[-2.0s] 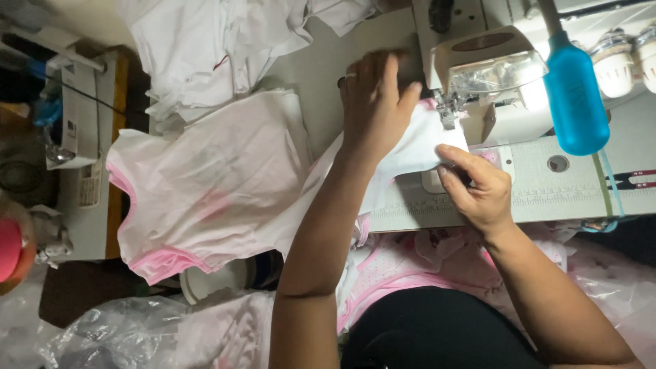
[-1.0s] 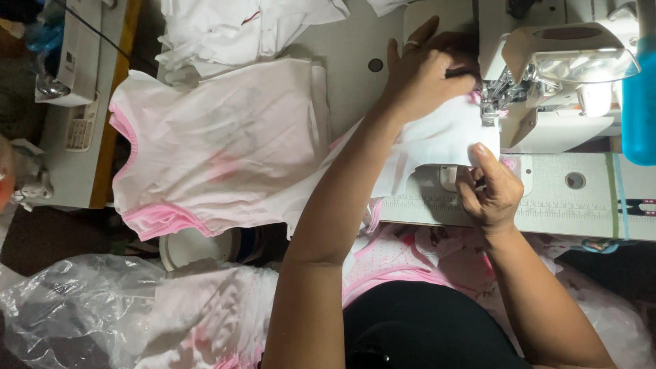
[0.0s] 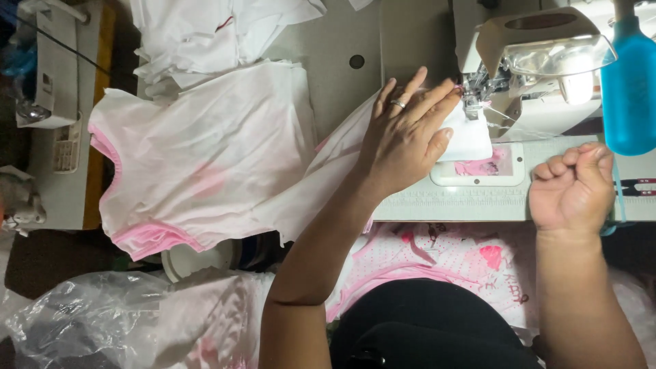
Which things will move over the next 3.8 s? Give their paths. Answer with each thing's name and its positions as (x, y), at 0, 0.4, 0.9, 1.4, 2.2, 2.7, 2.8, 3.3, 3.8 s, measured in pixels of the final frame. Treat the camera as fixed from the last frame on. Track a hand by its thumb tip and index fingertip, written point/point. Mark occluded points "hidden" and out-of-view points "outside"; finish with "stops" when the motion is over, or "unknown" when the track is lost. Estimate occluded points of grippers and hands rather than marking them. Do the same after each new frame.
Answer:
white Hello Kitty tank top with pink trim: (354, 164) (335, 165) (415, 236) (479, 208) (453, 240) (463, 246) (463, 281) (407, 265) (396, 285)
left hand: (445, 130)/(457, 97) (427, 79)/(432, 44) (466, 196)/(459, 173) (491, 213)/(499, 202) (432, 243)/(444, 224) (444, 260)/(441, 240) (450, 291)/(448, 271) (408, 277)/(413, 231) (379, 280)/(351, 235)
right hand: (593, 143)/(586, 156) (548, 160)/(573, 148) (552, 159)/(564, 146) (501, 217)/(531, 164) (519, 176)/(520, 179) (472, 217)/(484, 205) (409, 209)/(418, 188) (411, 259)/(426, 198) (447, 254)/(439, 248)

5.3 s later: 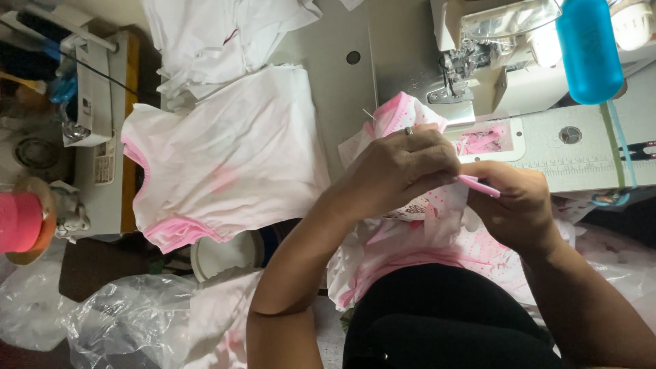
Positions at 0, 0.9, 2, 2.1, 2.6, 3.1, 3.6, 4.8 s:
white Hello Kitty tank top with pink trim: (410, 190) (354, 192) (399, 166) (398, 166) (405, 169) (414, 156) (410, 143) (398, 131)
left hand: (454, 175)/(455, 168) (352, 112)/(339, 123) (443, 116)/(441, 101) (445, 115)/(442, 100) (447, 106)/(438, 108) (456, 89)/(440, 89) (429, 52)/outside (434, 122)/(428, 121)
right hand: (459, 186)/(462, 177) (413, 236)/(410, 231) (443, 156)/(445, 158) (449, 154)/(447, 160) (448, 170)/(442, 179) (460, 150)/(456, 156) (453, 159)/(451, 160) (463, 121)/(459, 126)

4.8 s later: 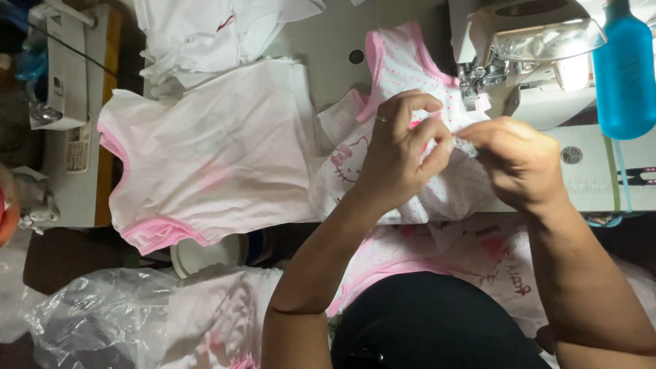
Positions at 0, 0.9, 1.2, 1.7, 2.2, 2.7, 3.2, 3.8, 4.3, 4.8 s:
white Hello Kitty tank top with pink trim: (405, 144) (405, 146) (408, 144) (412, 153) (414, 119) (392, 90) (391, 182) (201, 119) (206, 177) (206, 177)
white printed tank top with pink trim: (451, 251) (451, 251) (451, 251) (451, 251) (451, 251) (451, 251) (451, 251) (451, 251) (451, 251) (411, 250)
left hand: (446, 139)/(440, 138) (458, 202)/(439, 176) (420, 195)/(402, 189) (493, 274)/(486, 263) (424, 90)/(430, 58) (364, 50)/(347, 20) (477, 214)/(473, 174) (89, 179)/(58, 161) (261, 243)/(268, 231) (381, 250)/(372, 235)
right hand: (474, 138)/(469, 143) (449, 201)/(458, 198) (464, 214)/(473, 215) (492, 264)/(480, 240) (458, 179)/(455, 168) (469, 169)/(469, 134) unknown

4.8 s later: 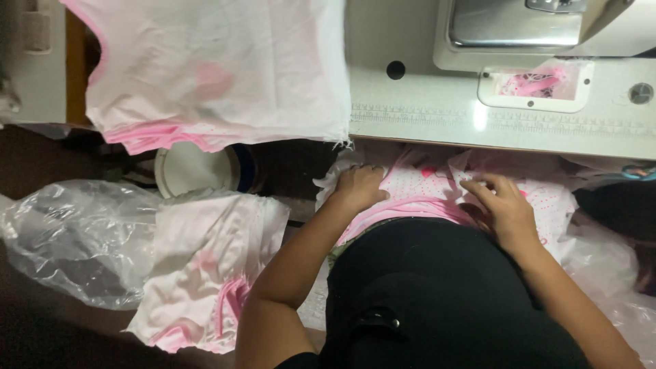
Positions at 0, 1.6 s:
white printed tank top with pink trim: (430, 193) (404, 176)
left hand: (387, 195)/(378, 179) (344, 130)/(363, 99)
right hand: (466, 207)/(464, 184) (487, 146)/(492, 134)

